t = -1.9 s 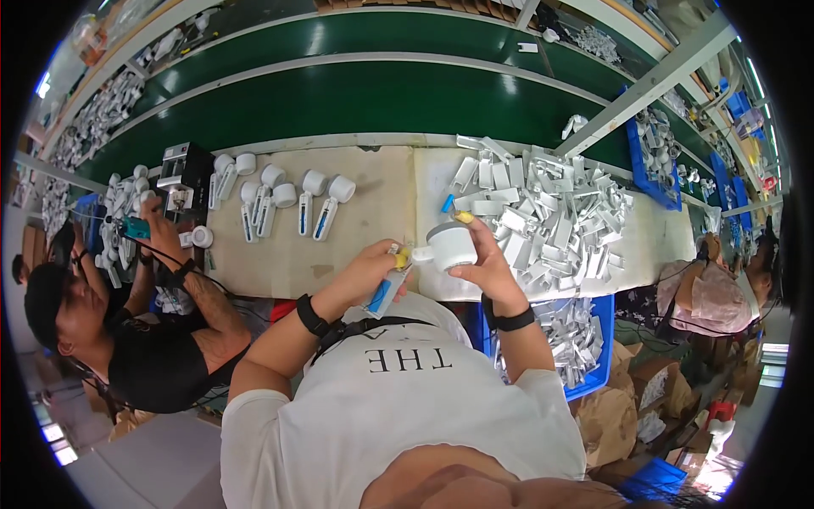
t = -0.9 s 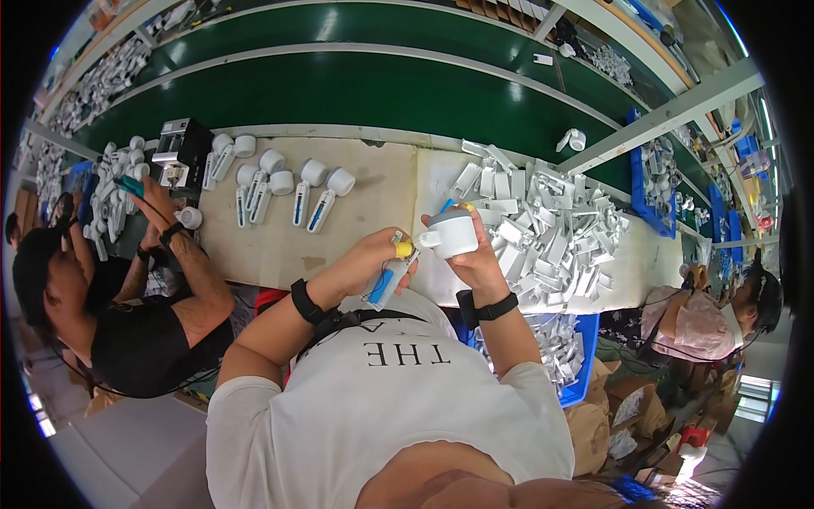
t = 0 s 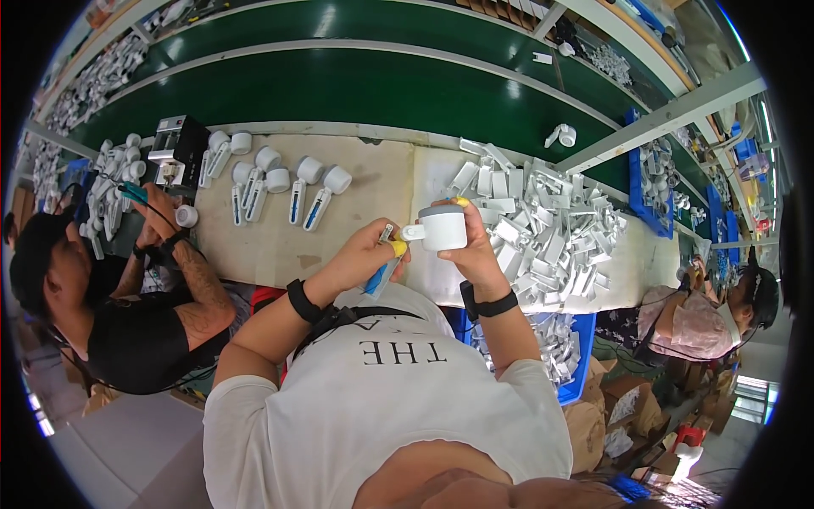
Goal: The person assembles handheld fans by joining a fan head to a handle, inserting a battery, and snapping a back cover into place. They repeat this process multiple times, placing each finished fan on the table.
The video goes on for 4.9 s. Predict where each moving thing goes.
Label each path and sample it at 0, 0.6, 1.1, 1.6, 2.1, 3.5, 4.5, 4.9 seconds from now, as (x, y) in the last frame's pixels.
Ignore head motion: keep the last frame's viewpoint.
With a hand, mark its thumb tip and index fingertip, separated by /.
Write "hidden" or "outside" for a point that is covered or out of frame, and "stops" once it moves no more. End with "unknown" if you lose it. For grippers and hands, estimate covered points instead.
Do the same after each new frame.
white round fan head: (443, 228) (436, 243) (429, 247) (418, 232) (406, 204) (365, 184) (327, 197) (328, 195)
white fan handle with blue battery: (383, 270) (394, 262) (391, 268) (376, 282) (382, 259) (407, 233) (379, 227) (374, 214)
white plastic back cover: hidden hidden hidden hidden hidden (497, 257) (392, 246) (380, 221)
left hand: (400, 246)/(403, 243) (400, 271)/(399, 254) (399, 281)/(396, 257) (396, 260)/(399, 260) (393, 232)/(400, 226) (383, 213)/(394, 203) (344, 215)/(357, 205) (350, 212)/(357, 199)
right hand: (438, 256)/(451, 199) (444, 271)/(438, 212) (431, 269)/(427, 220) (417, 245)/(418, 209) (410, 239)/(403, 225) (482, 261)/(509, 251) (393, 257)/(381, 247) (386, 230)/(397, 196)

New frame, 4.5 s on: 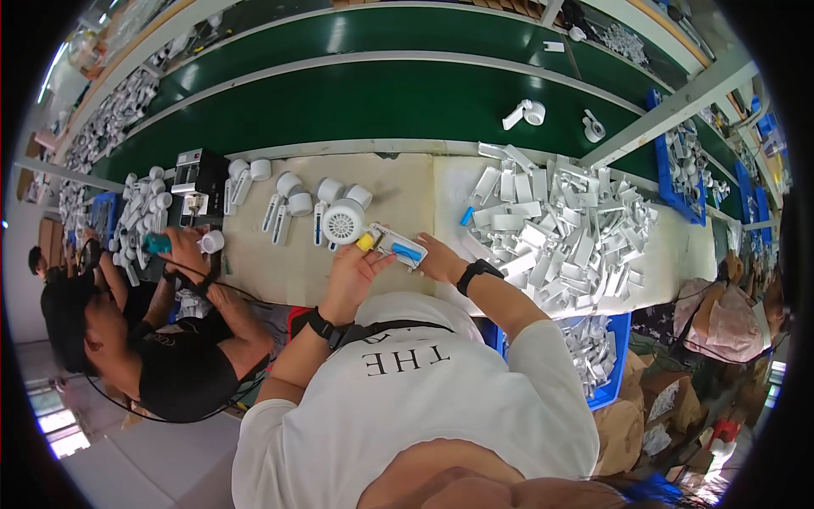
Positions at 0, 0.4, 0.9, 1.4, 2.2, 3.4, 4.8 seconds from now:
white round fan head: (343, 221) (345, 219) (346, 220) (353, 207) (363, 196) (348, 196) (355, 216)
white fan handle with blue battery: (398, 247) (392, 234) (390, 232) (406, 241) (411, 237) (359, 223) (342, 249)
white plastic back cover: (420, 258) (398, 241) (392, 237) (403, 245) (408, 241) hidden hidden
white round fan head: (534, 113) (534, 113) (534, 113) (534, 113) (534, 113) (453, 95) (418, 285)
white fan handle with blue battery: (514, 117) (514, 117) (514, 117) (514, 117) (514, 117) (435, 94) (334, 334)
left hand: (362, 238)/(374, 226) (368, 234)/(374, 220) (374, 228)/(374, 212) (380, 223)/(388, 211) (384, 218)/(396, 207) (361, 214)/(357, 202) (398, 267)/(413, 259)
right hand: (421, 269)/(409, 259) (406, 249)/(414, 214) (393, 249)/(394, 215) (411, 259)/(416, 261) (409, 259)/(422, 252) (463, 154)/(454, 124) (465, 271)/(452, 252)

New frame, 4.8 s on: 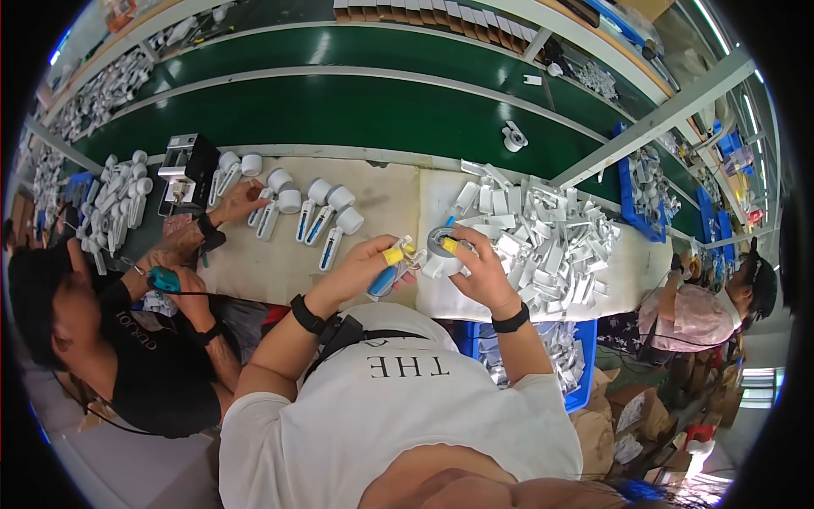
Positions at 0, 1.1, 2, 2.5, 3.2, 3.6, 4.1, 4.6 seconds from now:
white round fan head: (444, 249) (454, 256) (459, 222) (409, 178) (348, 199) (328, 211) (340, 219) (331, 214)
white fan handle with blue battery: (388, 275) (403, 261) (420, 252) (423, 225) (394, 229) (383, 239) (383, 235) (380, 232)
white plastic back cover: hidden hidden hidden (450, 249) (406, 264) (406, 265) (378, 248) (372, 244)
left hand: (400, 256)/(410, 252) (410, 270)/(409, 260) (417, 274)/(420, 264) (388, 219)/(402, 221) (354, 231)/(365, 220) (338, 237)/(351, 220) (349, 240)/(357, 226) (354, 234)/(354, 216)
right hand: (455, 267)/(448, 245) (457, 271)/(458, 231) (440, 246)/(427, 219) (452, 249)/(455, 236) (405, 286)/(403, 284) (404, 275)/(411, 253) (384, 260)/(387, 220) (374, 252)/(377, 213)

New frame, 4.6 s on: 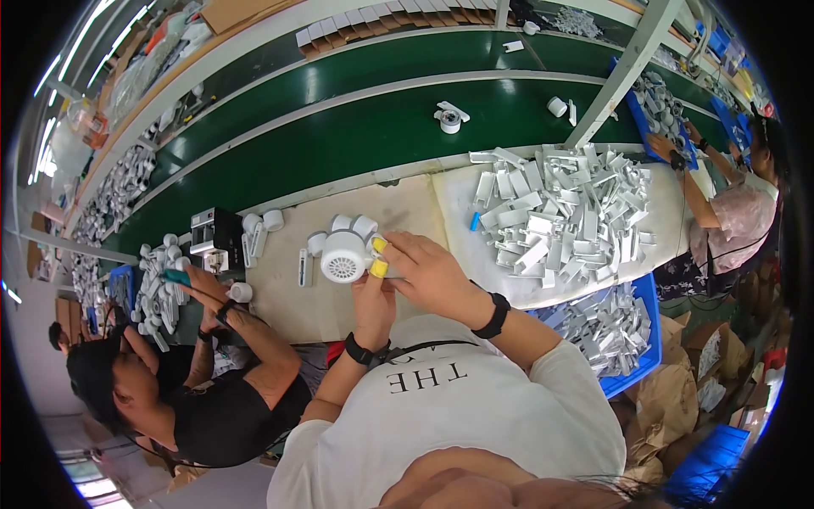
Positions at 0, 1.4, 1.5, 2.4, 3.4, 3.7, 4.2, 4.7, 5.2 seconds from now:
white round fan head: (343, 257) (366, 221) (369, 217) (387, 239) (339, 235) stops
white fan handle with blue battery: (389, 263) (434, 219) (433, 216) (375, 260) (339, 270) stops
white plastic back cover: (393, 271) (427, 240) (426, 236) hidden hidden hidden hidden hidden hidden
white round fan head: (449, 121) (449, 121) (449, 121) (449, 121) (394, 160) (413, 224) (435, 239) (441, 244) (440, 267)
white fan handle with blue battery: (454, 111) (454, 111) (454, 111) (454, 111) (366, 165) (381, 245) (385, 279) (392, 312) (412, 294)
left hand: (377, 265)/(374, 247) (400, 229)/(396, 213) (399, 226)/(396, 213) (390, 263)/(379, 258) (366, 250)/(369, 243) (374, 242)/(391, 229) (399, 259)/(407, 247) (415, 272)/(425, 269) (435, 294)/(425, 268)
right hand: (398, 277)/(389, 242) (441, 238)/(449, 241) (439, 242)/(448, 242) (455, 266)/(456, 262) (413, 177)/(399, 161) (447, 208)/(417, 205) (456, 246)/(442, 225) (460, 267)/(447, 209) (466, 279)/(445, 221)

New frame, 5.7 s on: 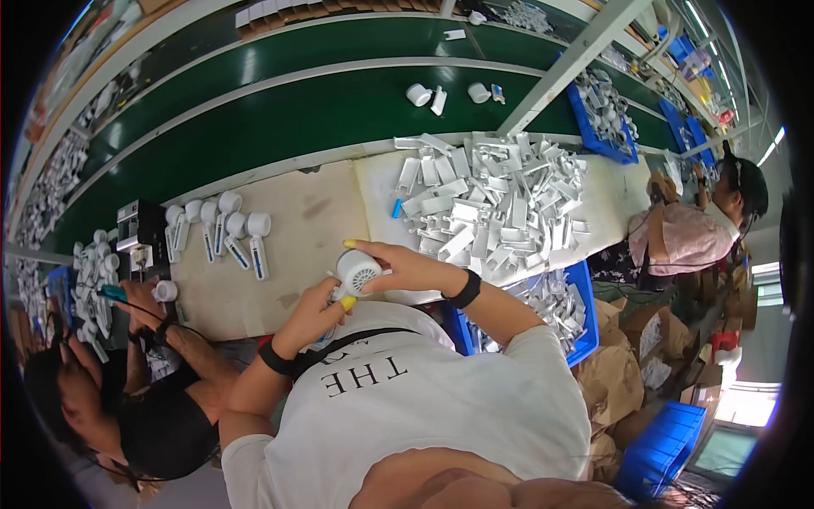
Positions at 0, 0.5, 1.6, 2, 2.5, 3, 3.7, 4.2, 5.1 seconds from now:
white round fan head: (359, 271) (293, 226) (263, 245) (266, 247) (269, 253) (273, 248) (281, 254) (286, 259) (273, 252)
white fan handle with blue battery: (329, 321) (323, 282) (321, 246) (323, 239) (326, 245) (320, 247) (330, 254) (331, 256) (325, 252)
white plastic back cover: hidden (453, 191) (379, 242) (329, 275) (330, 284) (336, 296) (334, 299) (334, 299) (340, 267)
left hand: (350, 302)/(349, 295) (305, 255)/(315, 242) (289, 251)/(298, 234) (297, 253)/(301, 234) (301, 258)/(301, 236) (304, 261)/(301, 237) (313, 264)/(310, 242) (316, 269)/(311, 246) (303, 260)/(308, 239)
right hand: (368, 288)/(351, 242) (460, 209)/(452, 198) (382, 257)/(384, 235) (341, 283)/(324, 253) (339, 290)/(328, 262) (354, 299)/(337, 280) (351, 304)/(334, 280) (350, 304)/(332, 279) (345, 282)/(341, 243)

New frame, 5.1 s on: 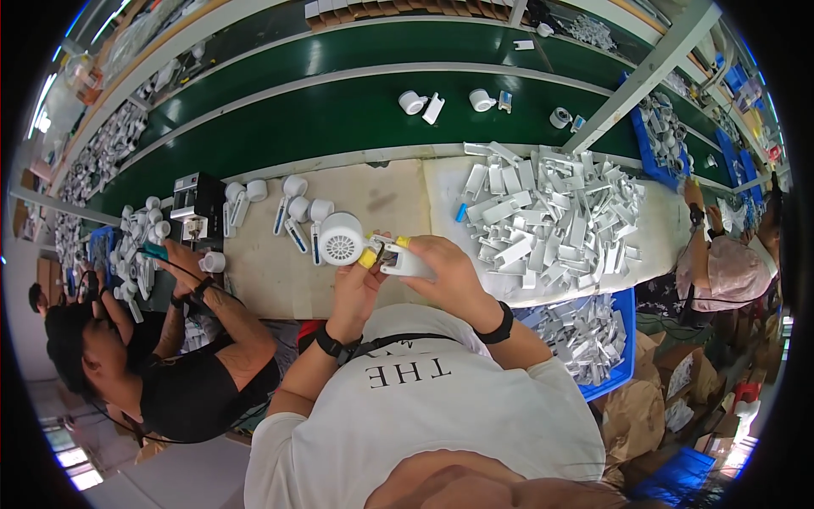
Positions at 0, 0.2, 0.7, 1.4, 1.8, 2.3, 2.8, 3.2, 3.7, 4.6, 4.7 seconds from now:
white round fan head: (341, 239) (339, 244) (350, 252) (342, 242) (323, 246) (350, 219) (335, 199) (360, 190) (345, 230) (338, 216) (338, 216)
white fan handle with blue battery: (393, 247) (394, 249) (393, 258) (388, 248) (389, 250) (404, 250) (397, 222) (387, 232) (340, 257) (326, 247) (326, 247)
white plastic back cover: (406, 263) (401, 278) (406, 286) (392, 257) (388, 259) (400, 256) (395, 225) (387, 232) hidden hidden hidden
white round fan head: (411, 102) (411, 102) (411, 102) (411, 102) (411, 102) (411, 102) (411, 102) (411, 102) (411, 102) (385, 183) (363, 192)
white fan handle with blue battery: (434, 108) (434, 108) (434, 108) (434, 108) (434, 108) (434, 108) (434, 108) (434, 108) (363, 79) (328, 180) (340, 209)
left hand: (369, 251)/(376, 232) (369, 253)/(374, 233) (378, 266)/(378, 241) (370, 255)/(373, 235) (363, 251)/(360, 230) (378, 238)/(383, 224) (366, 210)/(372, 199) (369, 211)/(372, 209) (341, 248)/(329, 237) (382, 237)/(395, 226) (390, 250)/(406, 239)
right hand: (408, 278)/(410, 240) (407, 292)/(399, 256) (416, 297)/(400, 267) (398, 269)/(391, 237) (401, 262)/(403, 237) (407, 268)/(418, 263) (402, 232)/(405, 235) (402, 243)/(405, 246) (377, 135)/(370, 131) (426, 268)/(424, 246) (434, 251)/(436, 210)

